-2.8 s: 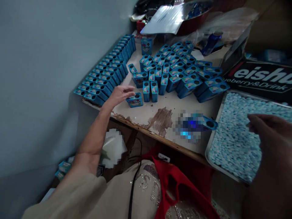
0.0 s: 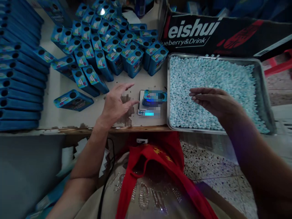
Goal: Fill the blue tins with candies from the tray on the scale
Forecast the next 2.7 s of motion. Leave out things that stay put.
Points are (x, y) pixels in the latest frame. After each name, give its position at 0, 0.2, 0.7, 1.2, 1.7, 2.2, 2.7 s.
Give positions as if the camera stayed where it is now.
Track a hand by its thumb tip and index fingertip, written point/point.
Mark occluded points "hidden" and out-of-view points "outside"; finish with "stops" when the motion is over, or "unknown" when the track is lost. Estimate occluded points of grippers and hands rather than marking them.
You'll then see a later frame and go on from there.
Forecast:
blue candy tin: (155, 98) (155, 98) (155, 99) (156, 99) (166, 83) (156, 84) outside
left hand: (138, 101)/(133, 85) (144, 101)/(138, 82) (153, 106)/(157, 91) (153, 101)/(157, 92) (160, 88)/(170, 85) (156, 88)/(150, 76) (5, 23)/outside
right hand: (192, 96)/(191, 91) (181, 87)/(182, 86) (167, 83)/(169, 91) (174, 86)/(171, 89) (175, 91)/(177, 85) (193, 93)/(189, 85) (150, 94)/(143, 88)

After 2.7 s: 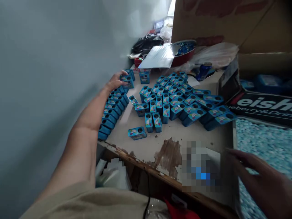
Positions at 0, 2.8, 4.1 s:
left hand: (130, 83)/(128, 78) (166, 126)/(170, 109) (186, 150)/(193, 138)
right hand: (219, 153)/(213, 145) outside (248, 162)/(231, 158)

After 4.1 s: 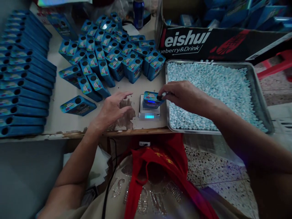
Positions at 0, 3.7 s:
blue candy tin: (153, 100) (29, 28)
left hand: (130, 107)/(133, 94) (51, 33)/(32, 15)
right hand: (165, 95)/(157, 98) (191, 96)/(188, 93)

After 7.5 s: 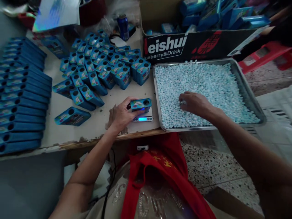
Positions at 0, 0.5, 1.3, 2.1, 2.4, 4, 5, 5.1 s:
blue candy tin: (141, 106) (141, 106) (141, 106) (141, 106) (141, 106) (40, 74) (42, 70) (42, 70)
blue candy tin: (91, 96) (91, 96) (91, 96) (91, 96) (91, 96) (91, 96) (144, 107) (142, 106)
left hand: (145, 111)/(137, 100) (121, 110)/(116, 101) (128, 112)/(124, 102) (135, 112)/(131, 102) (134, 113)/(130, 100) (45, 69)/(36, 67) (63, 126)/(55, 114) (80, 125)/(68, 119)
right hand: (183, 105)/(179, 102) (180, 104)/(182, 101) (145, 100)/(149, 96) (139, 105)/(142, 102) (174, 94)/(174, 92) (128, 100)/(121, 99) (147, 109)/(149, 111) (146, 108)/(148, 108)

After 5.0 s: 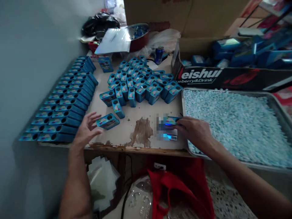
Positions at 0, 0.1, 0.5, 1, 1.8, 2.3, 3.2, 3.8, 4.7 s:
blue candy tin: (108, 122) (108, 121) (123, 116) (141, 112) (151, 108) stops
handful of pale blue candies: hidden hidden hidden hidden (204, 116) (186, 117) hidden hidden (203, 118)
left hand: (104, 125)/(96, 114) (114, 127)/(104, 119) unknown
right hand: (176, 125)/(177, 128) (176, 124)/(176, 124) (212, 128)/(211, 125) (208, 127)/(204, 124) (196, 120)/(195, 120) (181, 121)/(176, 121) (197, 119)/(194, 119) (192, 113)/(186, 112) (195, 125)/(195, 123)

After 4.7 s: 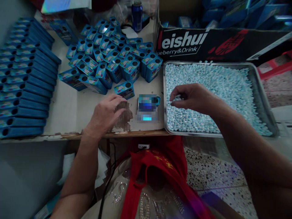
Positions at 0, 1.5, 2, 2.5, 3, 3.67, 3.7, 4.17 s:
handful of pale blue candies: (178, 97) hidden hidden hidden (190, 100) (164, 95) (163, 96) hidden
left hand: (122, 109)/(127, 102) (154, 99)/(155, 99) (121, 92)/(120, 94) (126, 95)/(125, 96) (130, 98)/(131, 97) (120, 104)/(118, 99) (120, 104)/(118, 99) (119, 103)/(117, 97)
right hand: (171, 105)/(171, 103) (176, 113)/(176, 111) (160, 100)/(152, 106) (181, 112)/(178, 106) (185, 104)/(183, 104) (163, 100)/(154, 102) (162, 100)/(154, 102) (167, 95)/(164, 95)

